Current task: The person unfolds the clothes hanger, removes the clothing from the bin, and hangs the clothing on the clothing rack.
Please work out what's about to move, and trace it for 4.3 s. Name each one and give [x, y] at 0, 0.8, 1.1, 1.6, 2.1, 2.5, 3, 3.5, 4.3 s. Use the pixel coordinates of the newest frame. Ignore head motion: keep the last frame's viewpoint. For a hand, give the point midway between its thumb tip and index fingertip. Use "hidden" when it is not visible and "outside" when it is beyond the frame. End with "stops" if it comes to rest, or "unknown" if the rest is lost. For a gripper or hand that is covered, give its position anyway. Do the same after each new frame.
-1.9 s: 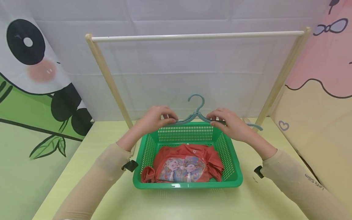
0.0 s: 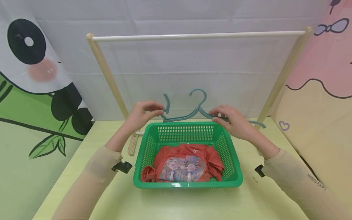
teal folding clothes hanger: [199, 109] [202, 109] [199, 117] [202, 112] [206, 108] [208, 107] stops
left hand: [160, 111] [154, 111] [151, 110] [150, 107] [145, 107] [145, 109] [146, 112] [146, 114] [145, 117]
right hand: [206, 118] [209, 119] [208, 125] [210, 120] [214, 117] [216, 116] [217, 115] [218, 115] [214, 117]

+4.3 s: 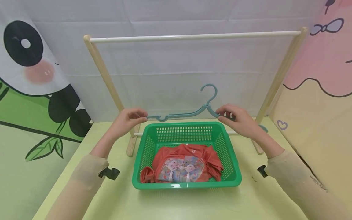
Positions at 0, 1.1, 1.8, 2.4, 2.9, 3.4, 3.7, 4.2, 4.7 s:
teal folding clothes hanger: [207, 106] [216, 99] [220, 94] [218, 94] [216, 96] [217, 96] [217, 96] [217, 97] [220, 96]
left hand: [143, 118] [143, 121] [167, 136] [169, 145] [167, 145] [162, 144] [162, 145] [163, 148] [155, 131]
right hand: [212, 117] [218, 111] [221, 106] [220, 107] [218, 108] [218, 108] [219, 109] stops

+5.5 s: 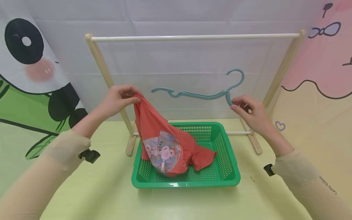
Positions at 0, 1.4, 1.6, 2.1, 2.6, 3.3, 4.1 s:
teal folding clothes hanger: [226, 92] [221, 99] [221, 99] [216, 102] [213, 103] [216, 103] [220, 101]
left hand: [138, 98] [140, 103] [141, 104] [145, 107] [154, 112] [154, 104] [159, 103]
right hand: [226, 105] [222, 111] [222, 112] [217, 115] [216, 115] [219, 115] [223, 113]

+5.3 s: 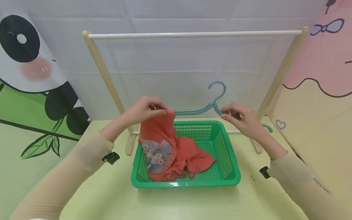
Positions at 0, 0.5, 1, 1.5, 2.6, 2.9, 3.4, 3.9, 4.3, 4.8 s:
teal folding clothes hanger: [213, 104] [218, 100] [216, 97] [206, 105] [204, 104] [200, 105] [196, 107] [194, 107] [190, 102] [182, 91]
red printed child's shirt: [168, 150] [168, 146] [168, 145] [169, 145] [171, 147] [171, 147] [172, 147] [172, 147] [172, 147] [169, 142]
left hand: [163, 113] [159, 101] [161, 100] [171, 103] [175, 114] [178, 114] [180, 115] [184, 115] [182, 111] [175, 99]
right hand: [216, 116] [220, 113] [220, 110] [211, 116] [209, 115] [205, 117] [201, 118] [200, 118] [201, 110] [198, 114]

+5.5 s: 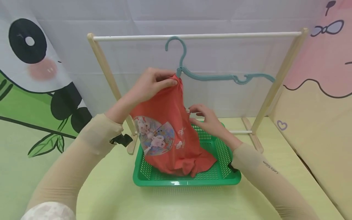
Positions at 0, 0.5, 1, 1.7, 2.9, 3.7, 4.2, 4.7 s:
teal folding clothes hanger: [181, 69] [165, 68] [153, 69] [157, 78] [159, 94] [169, 100] [169, 100] [172, 100]
red printed child's shirt: [168, 132] [165, 128] [170, 125] [177, 125] [176, 130] [177, 133] stops
left hand: [174, 80] [160, 79] [148, 79] [152, 91] [152, 103] [160, 107] stops
right hand: [183, 116] [190, 119] [209, 105] [226, 99] [228, 104] [218, 97] [215, 95] [209, 93]

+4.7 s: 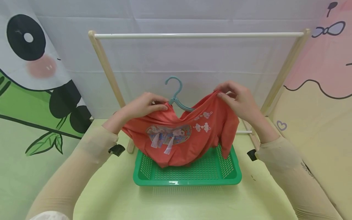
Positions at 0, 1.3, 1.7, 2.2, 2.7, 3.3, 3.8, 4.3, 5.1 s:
teal folding clothes hanger: [174, 99] [177, 96] [176, 95] [176, 93] [175, 92] [175, 92] [175, 90] [177, 88] [192, 84]
red printed child's shirt: [179, 134] [176, 135] [176, 135] [177, 134] [177, 133] [177, 133] [177, 132] [180, 133] [191, 129]
left hand: [164, 107] [166, 103] [167, 102] [167, 100] [167, 100] [166, 99] [167, 98] [163, 99] [141, 103]
right hand: [212, 93] [189, 97] [190, 100] [192, 100] [193, 103] [195, 104] [195, 102] [198, 99] [213, 94]

